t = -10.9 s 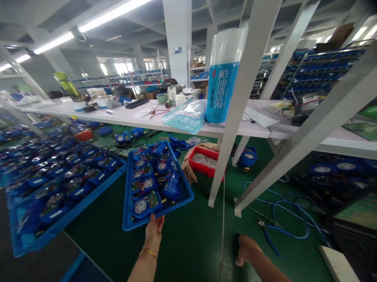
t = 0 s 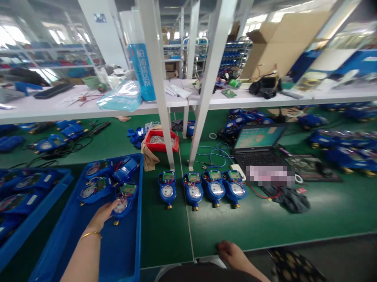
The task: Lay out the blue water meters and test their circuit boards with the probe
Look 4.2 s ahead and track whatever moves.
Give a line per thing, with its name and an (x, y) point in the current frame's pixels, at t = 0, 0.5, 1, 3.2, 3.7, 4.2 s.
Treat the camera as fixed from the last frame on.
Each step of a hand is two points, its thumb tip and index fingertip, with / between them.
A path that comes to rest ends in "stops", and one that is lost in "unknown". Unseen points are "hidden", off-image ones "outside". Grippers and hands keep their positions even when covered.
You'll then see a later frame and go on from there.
blue water meter: (123, 201) (133, 208) (147, 216) hidden hidden (243, 228)
blue water meter: (94, 190) (94, 190) (94, 190) (95, 196) (100, 203) (102, 236)
right hand: (218, 253)/(218, 252) (215, 248)/(216, 248) (207, 228)/(203, 220) unknown

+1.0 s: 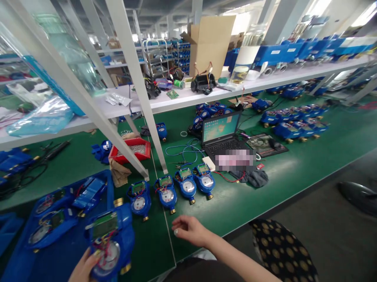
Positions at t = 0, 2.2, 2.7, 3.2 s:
blue water meter: (110, 244) hidden hidden (209, 222)
blue water meter: (48, 230) (48, 240) (57, 246) outside
left hand: (115, 244)/(112, 232) (53, 237)/(46, 234) (57, 239)/(53, 239) outside

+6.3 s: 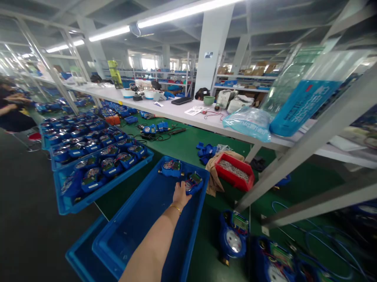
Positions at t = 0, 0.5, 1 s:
blue water meter: (191, 183) (160, 231) (165, 235)
left hand: (190, 191)/(186, 185) (160, 246)/(154, 237) (164, 230)/(163, 229)

